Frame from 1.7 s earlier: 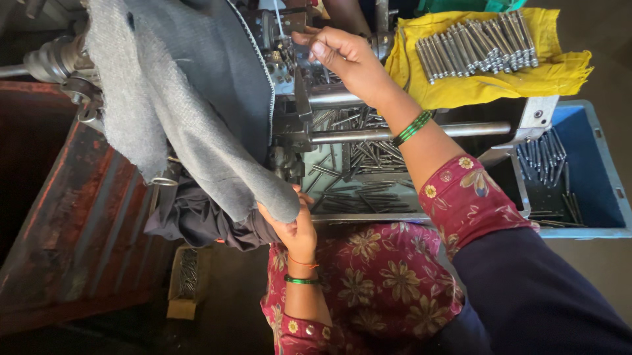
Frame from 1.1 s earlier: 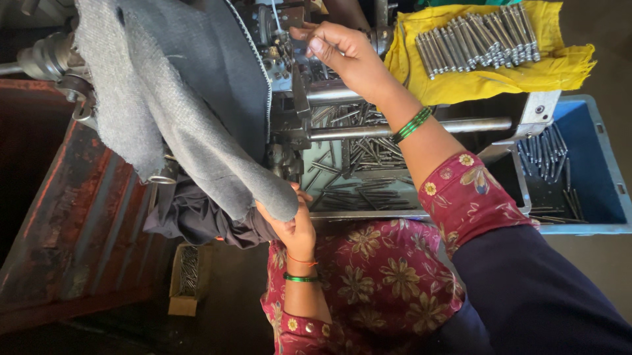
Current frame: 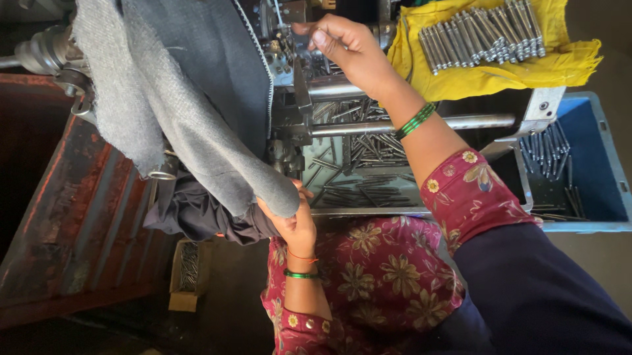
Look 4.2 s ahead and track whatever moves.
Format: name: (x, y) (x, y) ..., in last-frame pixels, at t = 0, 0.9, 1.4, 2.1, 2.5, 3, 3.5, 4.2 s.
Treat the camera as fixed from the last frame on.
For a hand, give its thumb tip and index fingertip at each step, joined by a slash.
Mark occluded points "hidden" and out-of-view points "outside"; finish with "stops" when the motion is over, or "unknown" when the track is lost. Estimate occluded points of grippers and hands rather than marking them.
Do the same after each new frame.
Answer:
steel rod: (327, 62) (320, 61) (321, 57) (318, 57) (313, 56) (318, 57) (310, 47) (297, 29)
right hand: (314, 37)/(307, 44) (296, 24)/(307, 39) (291, 21)/(294, 26) (297, 23)/(294, 24) (294, 23)/(291, 27) (297, 25)/(299, 32) (351, 15)/(348, 23) (315, 28)/(311, 47)

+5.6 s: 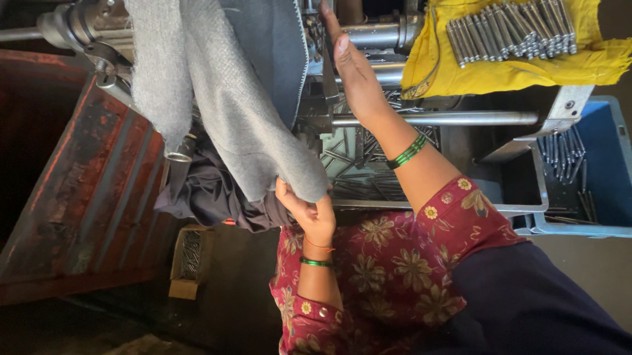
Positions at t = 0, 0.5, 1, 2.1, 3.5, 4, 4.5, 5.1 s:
right hand: (342, 42)/(327, 8) (345, 41)/(328, 9) (343, 44)/outside (342, 46)/outside stops

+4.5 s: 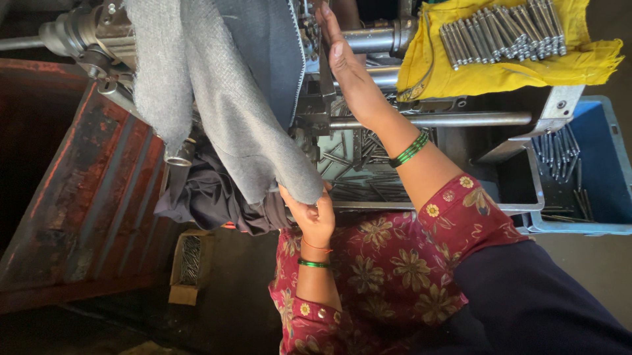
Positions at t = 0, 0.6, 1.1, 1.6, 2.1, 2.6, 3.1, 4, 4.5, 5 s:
steel rod: hidden hidden hidden hidden hidden hidden hidden (358, 26) (372, 12) (370, 19)
right hand: (335, 50)/(327, 6) (335, 51)/(327, 7) (335, 50)/(326, 7) (335, 52)/(326, 9) (363, 33)/(359, 4) (511, 11)/(511, 6) (512, 16)/(514, 9) (365, 24)/(366, 17) stops

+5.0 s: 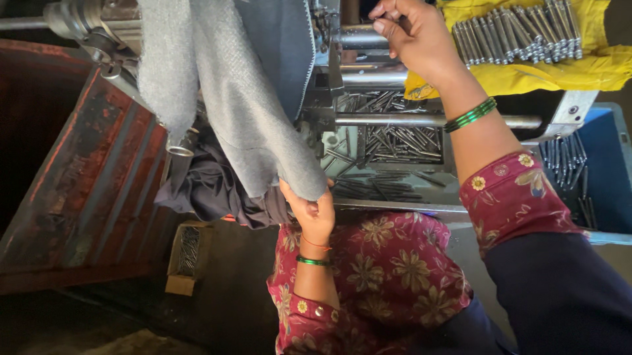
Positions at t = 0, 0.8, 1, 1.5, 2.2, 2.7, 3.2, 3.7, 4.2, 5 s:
steel rod: (381, 18) (368, 27) (366, 27) (368, 28) (386, 19) (375, 16) (342, 40) (342, 39) (351, 14) (331, 17)
left hand: (324, 184)/(295, 166) (322, 184)/(289, 166) (321, 184)/(290, 166) (321, 186)/(288, 167) (319, 184)/(293, 169) (319, 183)/(294, 172) (320, 187)/(296, 179) stops
right hand: (375, 25)/(374, 18) (375, 30)/(373, 20) (374, 31)/(373, 21) (374, 31)/(373, 21) (375, 26)/(374, 20) (365, 20)/(370, 23) (321, 2)/(332, 18) (318, 1)/(325, 23) (365, 1)/(365, 18) (360, 10)/(352, 9)

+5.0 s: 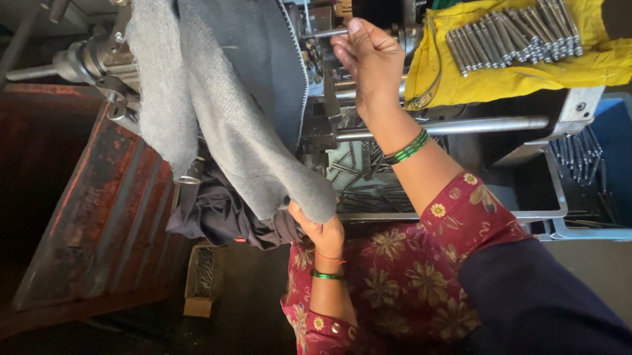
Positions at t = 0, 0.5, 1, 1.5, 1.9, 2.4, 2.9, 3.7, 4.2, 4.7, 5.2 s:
right hand: (354, 24)/(346, 23) (342, 31)/(327, 26) (332, 39)/(317, 20) (331, 36)/(315, 21) (327, 34)/(311, 21) (330, 33)/(312, 18) (331, 35)/(312, 20) (331, 35)/(314, 18) (329, 54)/(316, 66) (401, 54)/(403, 25) outside/(551, 2)

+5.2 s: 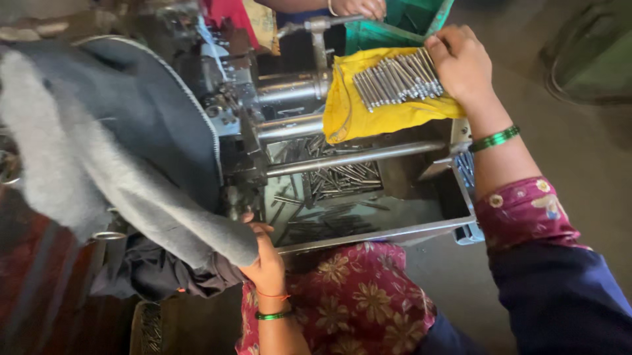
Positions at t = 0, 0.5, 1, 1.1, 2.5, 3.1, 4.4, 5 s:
steel rod: hidden (451, 39) (457, 22) (463, 20) (307, 70) (299, 71) (303, 76) (307, 66)
left hand: (257, 230)/(252, 223) (258, 230)/(256, 226) (259, 229)/(240, 220) (260, 229)/(241, 220) outside/(331, 309) (259, 242)/(265, 219) (237, 231)/(235, 220) (247, 234)/(252, 229)
right hand: (431, 39)/(434, 40) (443, 39)/(446, 33) (452, 26)/(450, 19) (455, 22)/(454, 12) (301, 76)/(299, 70) (293, 78)/(290, 73) (296, 79)/(294, 72) (297, 72)/(302, 77)

